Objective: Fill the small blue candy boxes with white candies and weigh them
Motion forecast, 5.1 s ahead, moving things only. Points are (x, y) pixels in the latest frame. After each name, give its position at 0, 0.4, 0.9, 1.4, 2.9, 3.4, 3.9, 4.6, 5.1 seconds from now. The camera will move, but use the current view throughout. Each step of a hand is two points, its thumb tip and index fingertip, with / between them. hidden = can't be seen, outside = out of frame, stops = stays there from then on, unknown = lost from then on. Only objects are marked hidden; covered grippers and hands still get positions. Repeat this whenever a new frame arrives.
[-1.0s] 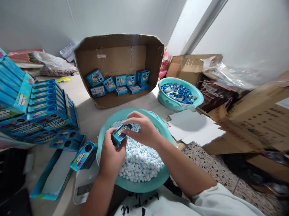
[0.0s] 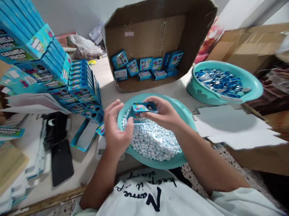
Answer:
small blue candy box: (144, 111) (141, 111) (141, 111) (89, 132) (104, 133) stops
small blue candy box: (101, 129) (101, 129) (101, 129) (1, 189) (144, 110) (136, 111) (138, 114) (138, 115) (138, 118)
left hand: (128, 118)/(121, 108) (60, 142)/(54, 146) (99, 134)/(94, 128) outside (149, 115)/(136, 104) (143, 112)/(130, 108) (145, 114)/(132, 109) (143, 115)/(130, 110) (144, 115)/(129, 108)
right hand: (138, 114)/(142, 106) (135, 114)/(143, 108) (131, 116)/(140, 104) (89, 139)/(86, 127) unknown

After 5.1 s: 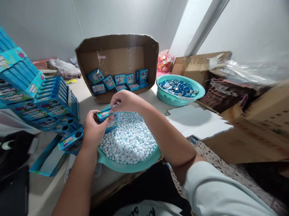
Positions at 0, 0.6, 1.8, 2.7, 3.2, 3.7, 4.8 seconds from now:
small blue candy box: (72, 142) (72, 142) (72, 142) (74, 140) (74, 114) (87, 105) (113, 119)
small blue candy box: (107, 119) (109, 119) (57, 121) (25, 138) (15, 140) (76, 137) (76, 137)
left hand: (113, 115)/(101, 113) (114, 115)/(102, 113) (64, 118)/(32, 102) (13, 137)/outside outside (70, 133)/(60, 123) (117, 124)/(108, 117)
right hand: (111, 112)/(112, 108) (107, 111)/(109, 108) (114, 108)/(120, 110) (82, 142)/(75, 125) (78, 116)/(80, 108) (89, 106)/(94, 98) (126, 122)/(126, 122)

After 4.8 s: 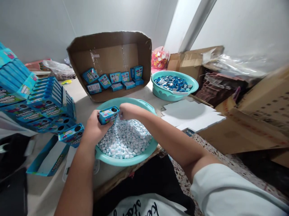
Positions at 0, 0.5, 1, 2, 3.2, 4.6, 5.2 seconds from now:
small blue candy box: (109, 116) (106, 113) (103, 114) (102, 112) (100, 113) (102, 112) (107, 114)
right hand: (122, 118)/(123, 118) (104, 103)/(106, 100) (104, 103)/(102, 102) unknown

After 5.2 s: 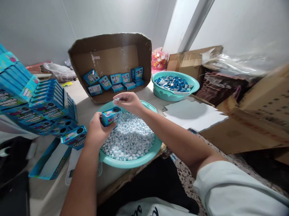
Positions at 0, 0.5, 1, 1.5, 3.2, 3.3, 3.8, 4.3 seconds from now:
small blue candy box: (111, 116) (110, 118) (111, 116) (112, 116) hidden (114, 150) (101, 129) (82, 104)
left hand: (116, 122)/(106, 118) (116, 122)/(107, 119) (116, 123)/(107, 119) (116, 123)/(107, 119) (112, 113)/(116, 118) (113, 115)/(118, 119) (21, 120)/(20, 122) (53, 131)/(54, 125)
right hand: (112, 102)/(113, 100) (109, 108)/(110, 105) (110, 105)/(114, 105) (116, 102)/(112, 100) unknown

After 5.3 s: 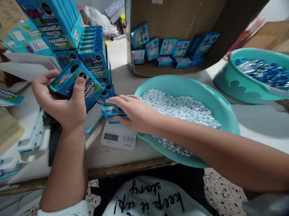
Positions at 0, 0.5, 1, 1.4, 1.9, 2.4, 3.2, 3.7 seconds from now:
small blue candy box: (79, 85) (78, 86) (77, 86) (76, 86) (74, 87) (73, 86) (58, 86) (69, 88)
right hand: (116, 115)/(106, 103) (118, 116)/(108, 99) (117, 117)/(109, 101) (118, 117)/(109, 101) (119, 117)/(105, 94) (120, 117)/(104, 95) (114, 124)/(99, 100) (119, 122)/(101, 98)

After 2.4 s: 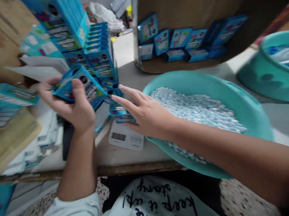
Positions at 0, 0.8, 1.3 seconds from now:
small blue candy box: (82, 89) (67, 90) (78, 91)
left hand: (78, 79)/(65, 80) (71, 83)/(63, 80) (74, 89)/(56, 82)
right hand: (127, 118)/(112, 96) (122, 125)/(107, 101) (127, 123)/(109, 99)

